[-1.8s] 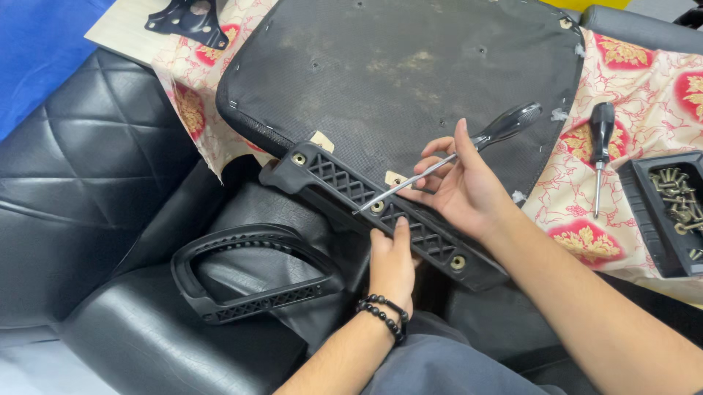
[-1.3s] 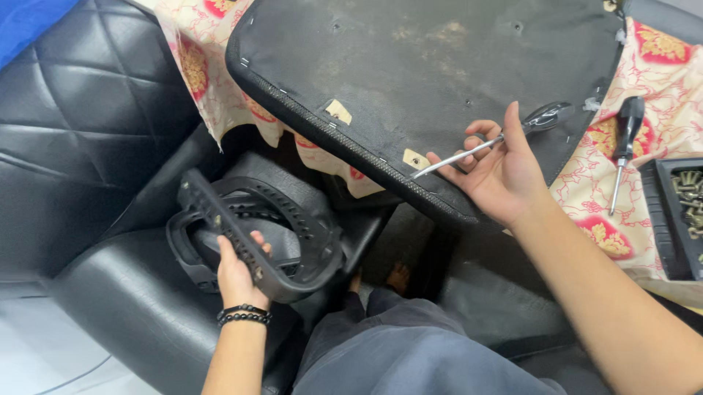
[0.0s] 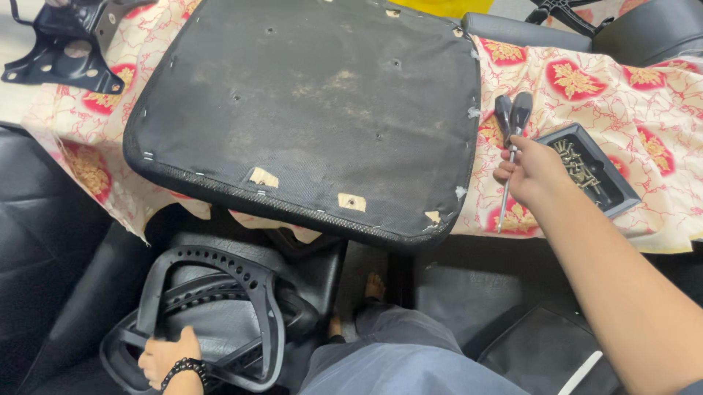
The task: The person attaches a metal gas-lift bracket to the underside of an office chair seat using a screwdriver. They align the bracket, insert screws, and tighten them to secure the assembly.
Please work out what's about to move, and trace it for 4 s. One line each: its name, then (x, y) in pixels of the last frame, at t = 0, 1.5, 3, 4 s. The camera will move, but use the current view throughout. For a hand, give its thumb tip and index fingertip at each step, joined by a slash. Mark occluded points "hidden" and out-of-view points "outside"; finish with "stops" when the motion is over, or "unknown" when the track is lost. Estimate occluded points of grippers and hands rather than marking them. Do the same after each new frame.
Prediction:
black plastic loop armrest: (211, 316) (219, 237) stops
large black-handled screwdriver: (514, 143) (506, 62) stops
black office chair seat: (313, 115) (341, 63) (334, 95) (336, 60)
left hand: (188, 330)/(150, 346) (248, 179)/(224, 190) (170, 59)/(182, 73) (172, 139)/(141, 117)
right hand: (514, 136)/(512, 145) (454, 85)/(463, 76) (440, 183)/(451, 187) (308, 119)/(304, 134)

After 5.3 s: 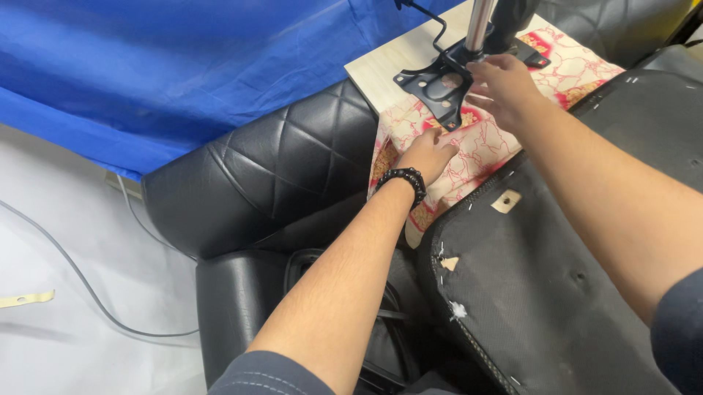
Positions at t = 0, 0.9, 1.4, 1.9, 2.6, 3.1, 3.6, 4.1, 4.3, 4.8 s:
metal gas-lift bracket with cylinder: (464, 68) (495, 54) (486, 66) (480, 81) (466, 95) (464, 79) (515, 90) (631, 150) (650, 153) (649, 156)
left hand: (454, 145)/(436, 126) (499, 183)/(480, 156) (451, 139)/(434, 131) (448, 127)/(428, 136) (436, 128)/(402, 141) (420, 109)/(414, 122) (480, 125)/(475, 116) (554, 173)/(565, 170) (568, 181)/(582, 176) (497, 159)/(501, 152)
right hand: (472, 65)/(480, 59) (480, 35)/(497, 30) (476, 38)/(492, 34) (467, 50)/(483, 45) (458, 61)/(469, 52) (464, 40)/(475, 30) (537, 39)/(550, 33) (652, 86)/(673, 84) (665, 100)/(688, 95) (645, 108)/(669, 104)

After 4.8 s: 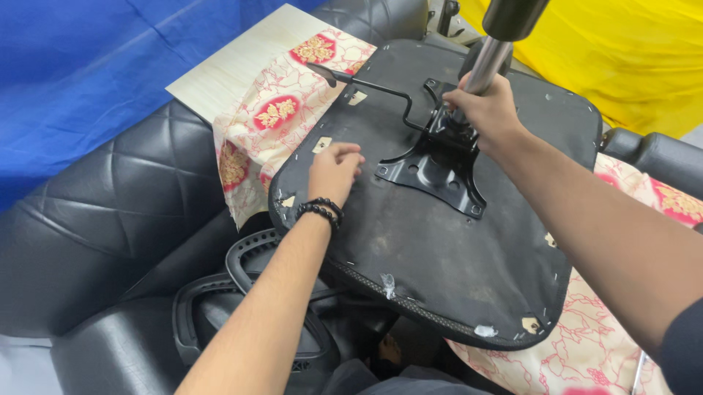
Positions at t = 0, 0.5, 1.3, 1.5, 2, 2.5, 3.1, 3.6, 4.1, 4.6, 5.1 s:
metal gas-lift bracket with cylinder: (450, 134) (456, 143) (462, 148) (463, 150) (462, 152) (460, 148) (462, 145) (473, 145) stops
left hand: (355, 156)/(358, 150) (382, 179)/(389, 171) (385, 173)/(391, 169) (382, 174)/(391, 171) (384, 176)/(393, 172) (384, 175)/(392, 172) (384, 173)/(391, 167) (399, 174)/(403, 152) outside outside outside
right hand: (444, 96)/(457, 91) (504, 214)/(500, 203) (493, 230)/(492, 214) (491, 225)/(495, 217) (495, 225)/(497, 217) (490, 222)/(495, 212) (494, 217)/(497, 209) (502, 235)/(516, 213) outside outside outside

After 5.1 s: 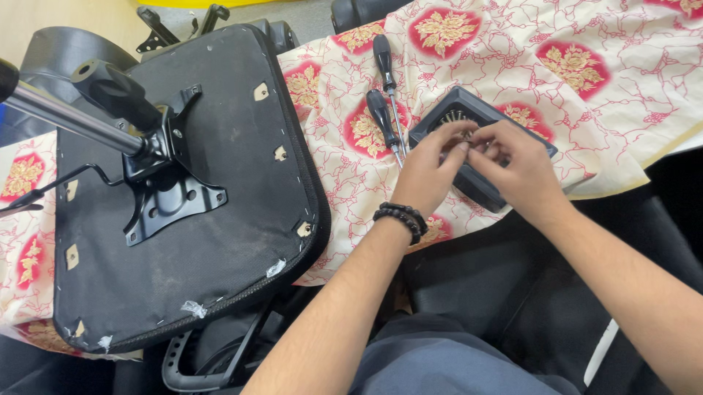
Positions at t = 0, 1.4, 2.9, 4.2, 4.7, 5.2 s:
large black-handled screwdriver: (386, 126) (329, 127) (155, 165) (164, 156) (158, 158) (166, 161)
small brass screw: (467, 139) (198, 211) (213, 207) (206, 215) (209, 211) hidden
left hand: (465, 145)/(467, 122) (199, 215)/(199, 201) (208, 212)/(213, 198) (209, 212)/(208, 200) stops
right hand: (470, 154)/(476, 140) (327, 119)/(330, 128) (150, 193)/(153, 145) (159, 182)/(169, 166) (147, 182)/(161, 155) (154, 188)/(172, 168)

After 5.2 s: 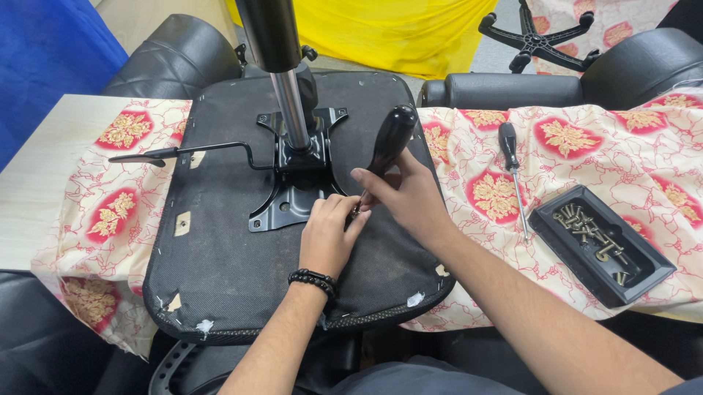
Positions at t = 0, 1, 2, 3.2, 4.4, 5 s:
large black-handled screwdriver: (384, 156) (377, 159) (382, 166) (382, 156) (369, 154) (379, 156)
left hand: (364, 216)/(357, 205) (365, 215)/(357, 210) (365, 213)/(358, 212) (371, 209)/(361, 209) (363, 208)/(355, 205) (369, 203)/(353, 209)
right hand: (359, 176)/(371, 164) (364, 183)/(371, 151) (374, 187)/(372, 156) (360, 175)/(375, 138) (367, 181)/(358, 155) (364, 187)/(364, 155)

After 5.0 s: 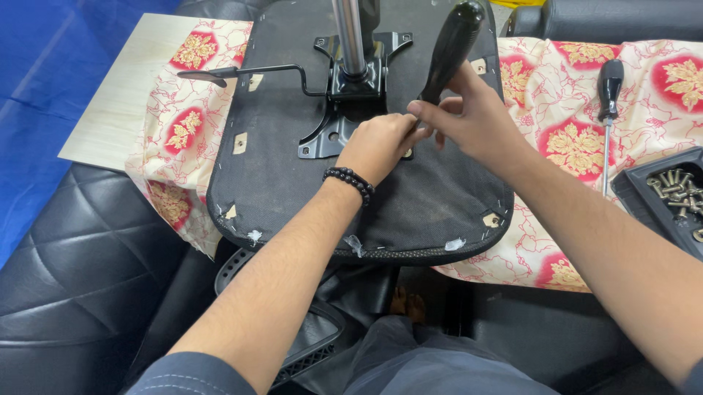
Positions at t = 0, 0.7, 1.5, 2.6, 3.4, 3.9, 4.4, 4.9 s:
large black-handled screwdriver: (442, 71) (432, 69) (423, 69) (429, 72) (425, 73) (436, 77) (425, 75) (430, 73)
right hand: (418, 108)/(425, 70) (412, 108)/(412, 62) (408, 110)/(409, 80) (415, 108)/(418, 68) (415, 105)/(420, 74) (408, 110)/(411, 87) (405, 111)/(420, 82) (406, 97)/(419, 74)

